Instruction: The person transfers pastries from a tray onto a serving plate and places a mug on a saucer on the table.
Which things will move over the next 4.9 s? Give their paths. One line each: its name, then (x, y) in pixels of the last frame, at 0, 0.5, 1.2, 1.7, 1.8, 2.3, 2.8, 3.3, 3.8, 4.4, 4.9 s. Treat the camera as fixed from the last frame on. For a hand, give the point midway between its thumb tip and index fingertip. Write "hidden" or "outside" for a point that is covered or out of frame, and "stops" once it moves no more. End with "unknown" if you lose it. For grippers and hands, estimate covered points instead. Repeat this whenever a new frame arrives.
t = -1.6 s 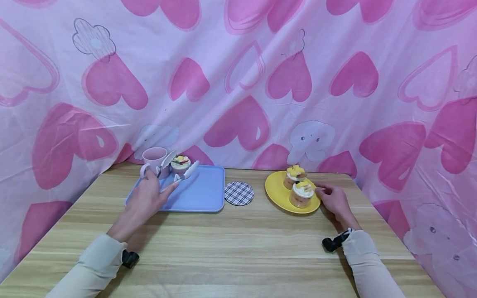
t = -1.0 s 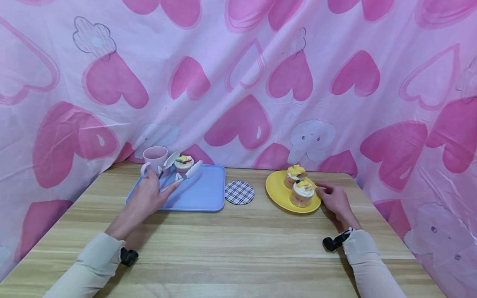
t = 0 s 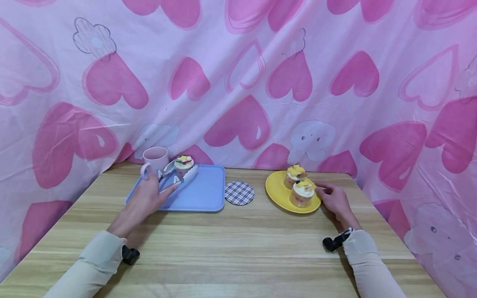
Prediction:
white-tipped metal tongs: (168, 179) (167, 179) (168, 179) (174, 180) (176, 180) (186, 183) (196, 185) (210, 185) (218, 184) (229, 183) (239, 184)
cupcake with cream and fruit topping: (184, 166) (184, 166) (186, 166) (195, 167) (196, 168) (208, 172) (218, 174) (231, 176) (239, 176) (251, 175) (260, 176)
left hand: (161, 176) (161, 179) (162, 179) (172, 187) (174, 188) (185, 190) (194, 193) (208, 193) (216, 192) (228, 190) (238, 189)

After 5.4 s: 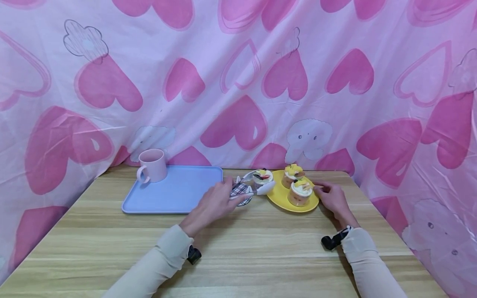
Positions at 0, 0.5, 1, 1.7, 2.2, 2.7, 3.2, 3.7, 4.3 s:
white-tipped metal tongs: (241, 186) (245, 186) (250, 186) (257, 187) (256, 187) (251, 187) (250, 186) (249, 185) (241, 181)
cupcake with cream and fruit topping: (262, 180) (266, 179) (272, 178) (278, 181) stops
left hand: (241, 193) (245, 192) (250, 192) (257, 191) (256, 193) (250, 193) (250, 193) (250, 189) (242, 184)

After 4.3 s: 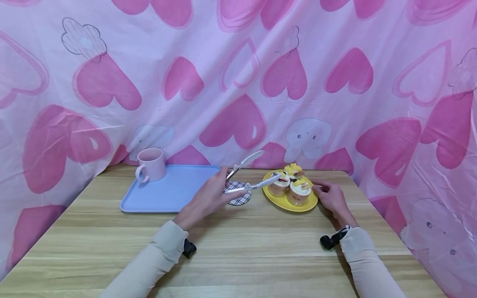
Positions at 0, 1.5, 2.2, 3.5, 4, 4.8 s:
white-tipped metal tongs: (240, 180) (207, 181) (190, 185) (171, 203) (169, 207) (168, 210)
left hand: (241, 183) (205, 190) (189, 193) (168, 210) (167, 217) (165, 223)

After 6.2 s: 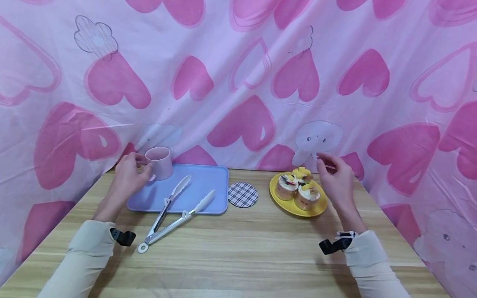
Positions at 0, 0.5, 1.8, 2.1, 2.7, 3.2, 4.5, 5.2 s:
left hand: (145, 162) (145, 160) (145, 160) (145, 159) (145, 159) (149, 158) (155, 164) (151, 169)
right hand: (320, 157) (272, 169) (252, 196) stops

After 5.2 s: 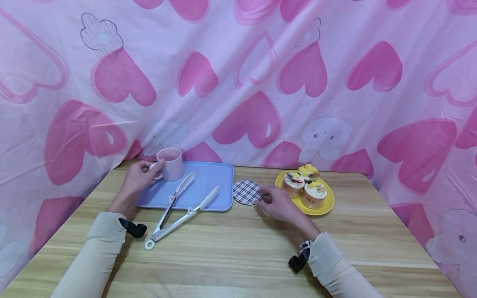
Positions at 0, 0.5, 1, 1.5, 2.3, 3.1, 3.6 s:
pink mug: (170, 164) (171, 164) (182, 159) (181, 154) (213, 163) (241, 167) (249, 172)
left hand: (157, 166) (157, 163) (165, 158) (164, 153) (196, 158) (225, 162) (235, 166)

